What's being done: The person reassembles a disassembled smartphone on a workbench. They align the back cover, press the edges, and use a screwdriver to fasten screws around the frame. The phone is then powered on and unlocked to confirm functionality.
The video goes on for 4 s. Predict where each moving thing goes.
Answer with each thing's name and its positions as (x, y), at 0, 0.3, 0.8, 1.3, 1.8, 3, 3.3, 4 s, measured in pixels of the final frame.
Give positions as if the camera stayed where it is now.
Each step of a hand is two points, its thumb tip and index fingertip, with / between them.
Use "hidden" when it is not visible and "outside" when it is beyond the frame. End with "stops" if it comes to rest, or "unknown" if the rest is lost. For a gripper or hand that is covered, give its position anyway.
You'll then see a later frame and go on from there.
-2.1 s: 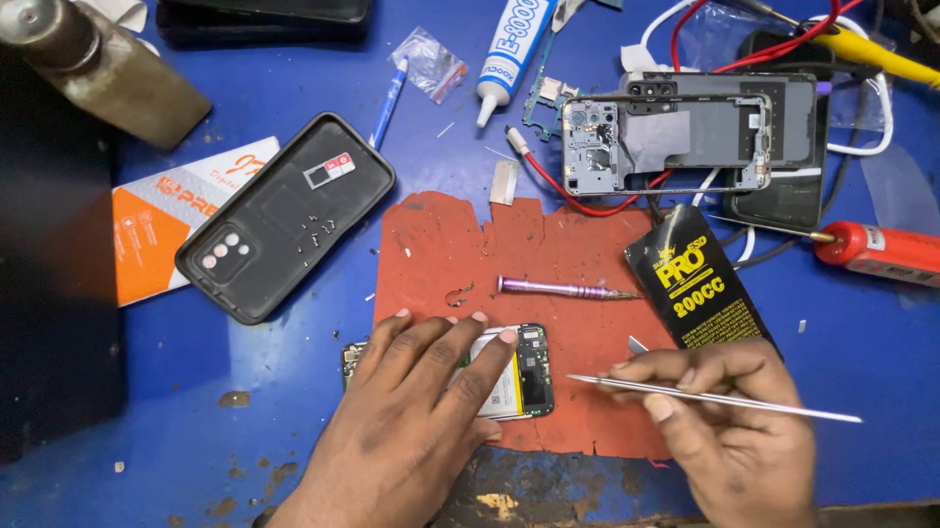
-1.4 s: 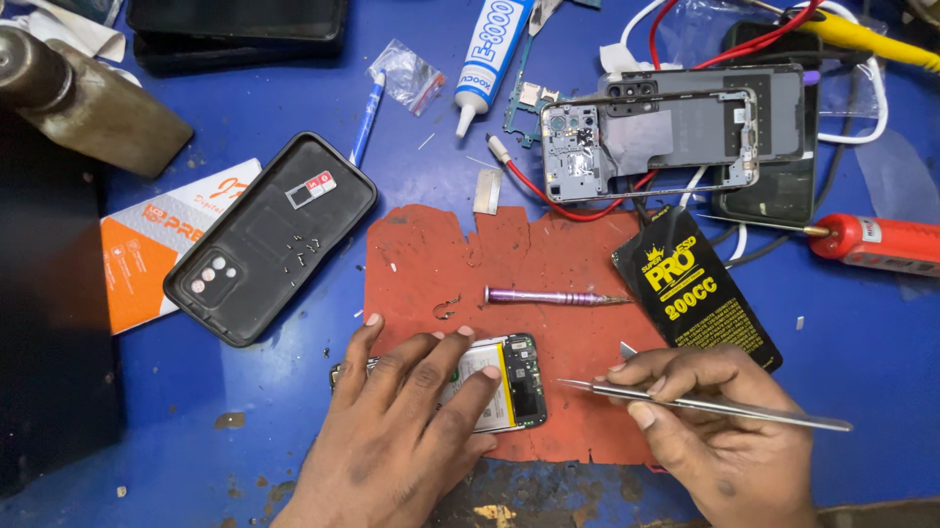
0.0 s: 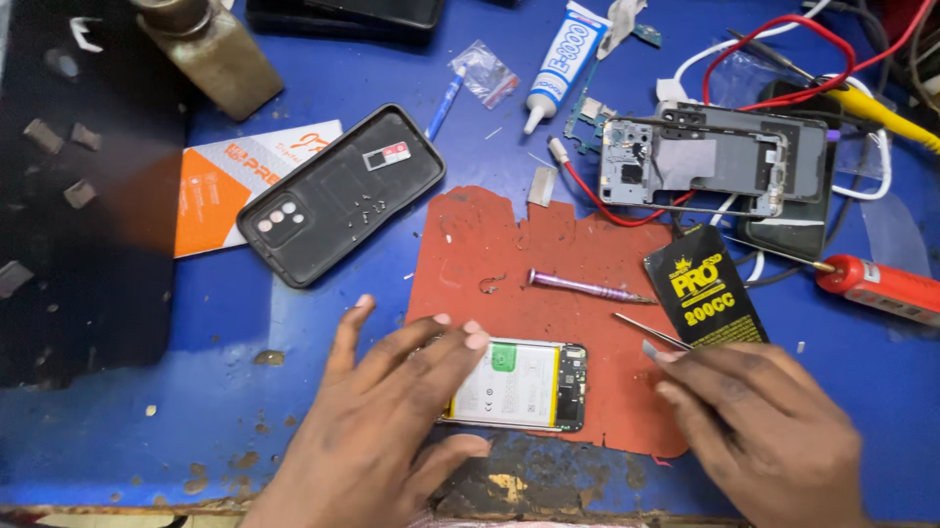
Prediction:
opened smartphone with exposed battery: (492, 381) (488, 381) (493, 390) (464, 354) (361, 369) (469, 350) (482, 343) (469, 316)
gray phone inner frame: (690, 169) (690, 169) (690, 169) (690, 169) (700, 162) (669, 256) (573, 287) (481, 309)
metal tweezers: (668, 339) (694, 359) stops
left hand: (478, 449)/(476, 333) (371, 415)/(374, 350) (355, 396)/(326, 320) (449, 390)/(459, 308) (342, 397)/(329, 295) (472, 417)/(479, 293) (498, 403)/(472, 267) (495, 388)/(405, 230)
right hand: (664, 382)/(674, 356) (542, 444)/(544, 356) (530, 445)/(537, 370) (513, 443)/(532, 328) (716, 218)/(745, 102) (742, 300)/(709, 268) (626, 358)/(622, 280) (514, 400)/(484, 328)

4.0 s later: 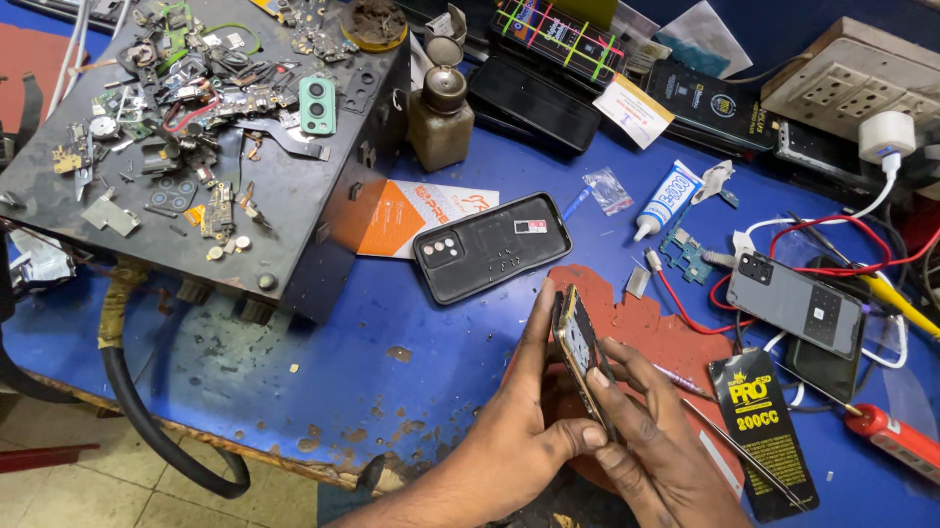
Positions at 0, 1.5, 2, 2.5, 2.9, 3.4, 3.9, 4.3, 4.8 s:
opened smartphone with exposed battery: (579, 367) (605, 392) (635, 410) (640, 416) (577, 403) (559, 405) (553, 405) (553, 408) (547, 400)
left hand: (593, 429)/(545, 287) (564, 351)/(568, 333) (558, 404)/(593, 372) (573, 401)/(611, 372) (572, 394)/(588, 367) (555, 406)/(564, 366) (557, 415)/(564, 378) (529, 399)/(534, 366) (527, 394)/(530, 358)
right hand: (597, 448)/(587, 380) (633, 445)/(643, 359) (674, 439)/(703, 393) (668, 434)/(695, 412) (593, 434)/(623, 404) (571, 435)/(594, 411) (565, 422)/(589, 401) (566, 431)/(590, 410) (567, 433)/(593, 406)

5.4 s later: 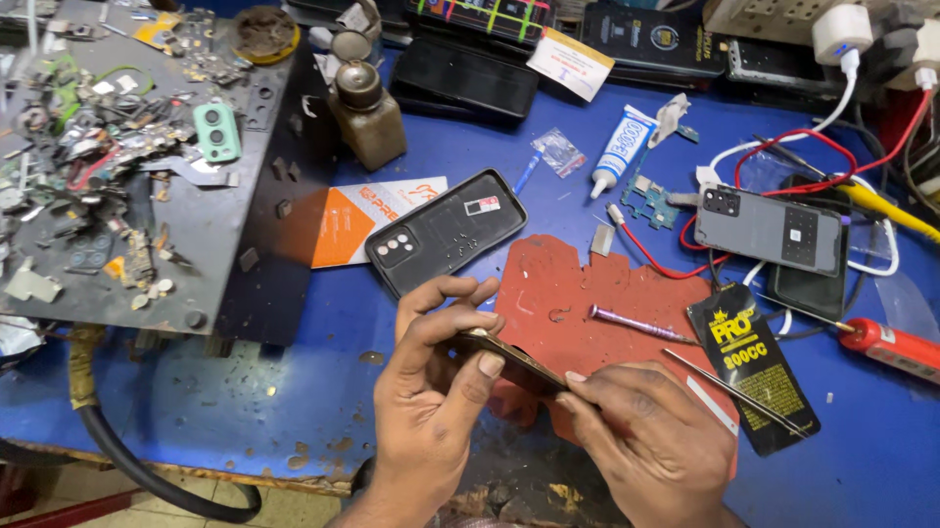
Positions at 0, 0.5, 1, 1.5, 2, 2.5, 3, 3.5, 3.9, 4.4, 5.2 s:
opened smartphone with exposed battery: (521, 367) (515, 367) (521, 356) (616, 382) (614, 361) (595, 377) (556, 394) (505, 382) (487, 366) (495, 378) (504, 369)
left hand: (495, 358)/(491, 323) (462, 348)/(445, 314) (443, 332)/(425, 298) (624, 392)/(622, 351) (601, 372)/(600, 346) (579, 379)/(596, 363) (568, 404)/(560, 375) (478, 408)/(476, 379) (397, 369)/(405, 354) (411, 372)/(420, 357) (421, 360)/(431, 345)
right hand: (566, 395)/(582, 377) (586, 410)/(597, 375) (584, 411)/(612, 359) (676, 378)/(657, 344) (651, 358)/(673, 340) (623, 370)/(643, 358) (597, 360)/(620, 369) (575, 368)/(580, 366) (561, 391)/(574, 342) (566, 411)/(575, 392) (566, 398)/(568, 379)

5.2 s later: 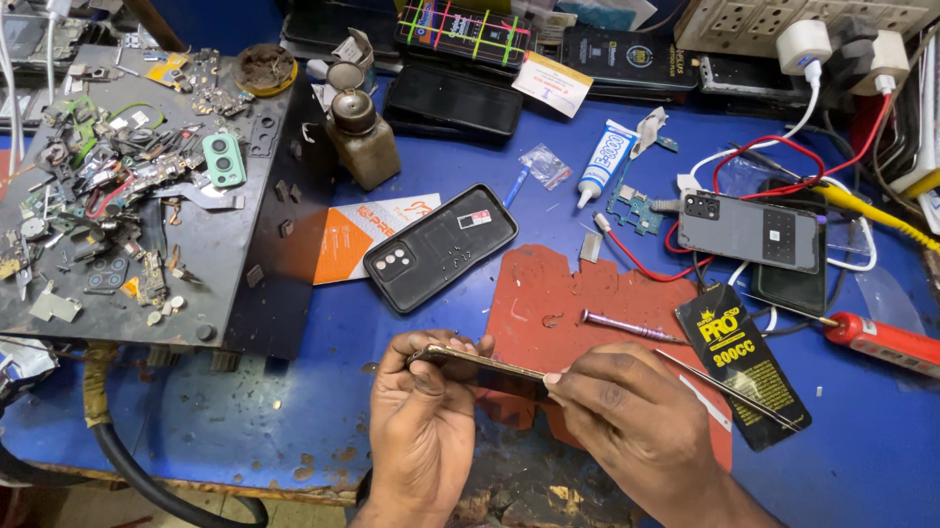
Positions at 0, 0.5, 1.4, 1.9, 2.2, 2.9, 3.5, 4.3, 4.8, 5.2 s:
opened smartphone with exposed battery: (499, 371) (569, 396) (582, 354) (566, 386) (556, 391) (548, 397) (551, 392) (568, 361) (571, 358) (620, 289)
gray phone inner frame: hidden (569, 396) (582, 354) (566, 386) (556, 391) (548, 397) (551, 392) hidden hidden hidden
left hand: (420, 365)/(430, 351) (596, 510)/(616, 498) (574, 390)/(562, 331) (538, 424)/(510, 292) (538, 437)/(499, 304) (529, 444)/(489, 316) (526, 442)/(492, 307) (532, 367)/(541, 355) (539, 356)/(546, 355) (585, 283)/(594, 284)
right hand: (561, 397)/(561, 377) (617, 401)/(614, 319) (576, 421)/(592, 341) (576, 442)/(607, 376) (566, 458)/(597, 340) (559, 467)/(585, 347) (564, 454)/(586, 365) (606, 391)/(622, 331) (612, 384)/(625, 332) (657, 316)/(669, 256)

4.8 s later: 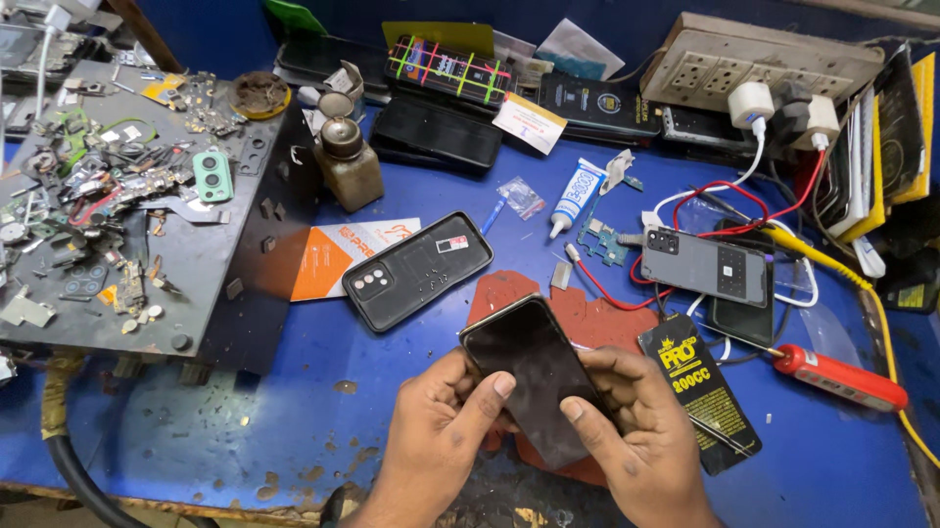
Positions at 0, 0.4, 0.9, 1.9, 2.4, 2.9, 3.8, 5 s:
opened smartphone with exposed battery: (535, 381) (579, 316) (568, 315) (570, 322) (571, 321) (572, 318) (632, 280) (538, 413)
left hand: (504, 378)/(511, 378) (547, 309)/(555, 310) (546, 301)/(547, 310) (547, 307)/(547, 321) (548, 309)/(546, 323) (551, 306)/(552, 314) (541, 302)/(543, 295) (410, 402)/(401, 377)
right hand: (572, 407)/(586, 358) (614, 342)/(626, 287) (595, 336)/(606, 294) (597, 346)/(608, 304) (596, 344)/(606, 306) (601, 345)/(613, 302) (635, 332)/(629, 280) (545, 470)/(512, 427)

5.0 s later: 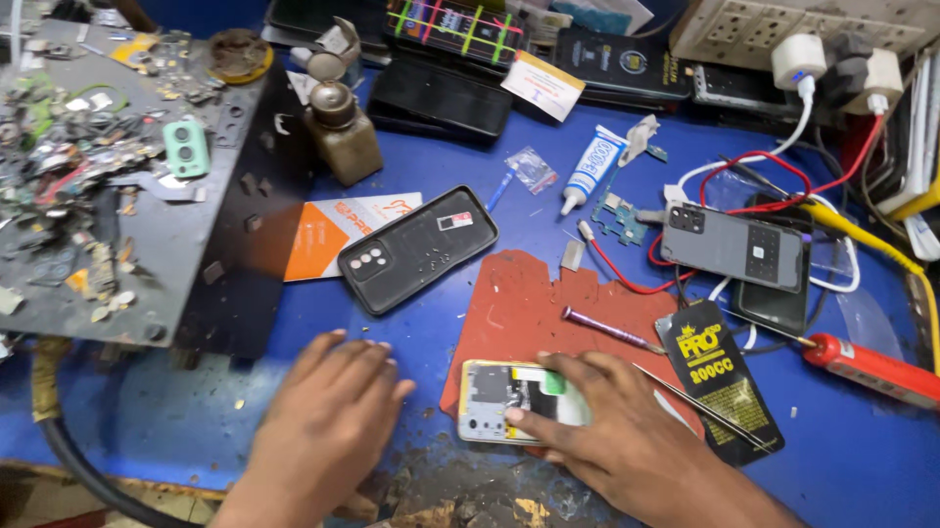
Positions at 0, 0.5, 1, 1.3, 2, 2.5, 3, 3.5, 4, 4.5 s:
opened smartphone with exposed battery: (540, 405) (533, 398) (535, 399) (539, 405) (524, 416) (529, 407) (512, 410) stops
gray phone inner frame: (540, 405) (533, 398) (535, 399) (539, 405) (524, 416) (529, 407) (512, 410) stops
purple precision screwdriver: (615, 331) (596, 316) (694, 279) (751, 292) (644, 357) stops
red electric screwdriver: (874, 373) (874, 373) (874, 373) (874, 373) (872, 356) (842, 422) (754, 435) (741, 431) (717, 413) (731, 421)
left hand: (403, 393)/(393, 366) (476, 419)/(476, 349) (518, 446)/(516, 345) (514, 454)/(515, 350) (480, 458)/(472, 359) (482, 462)/(464, 370) (457, 456)/(447, 361) stops
right hand: (546, 464)/(512, 419) (623, 355)/(616, 328) (675, 306)/(685, 290) (736, 321)/(754, 286) (841, 365)/(852, 321) (804, 442)/(821, 378) (734, 462)/(726, 390) (730, 461)/(715, 387) (720, 443)/(703, 377) (733, 448)/(710, 384)

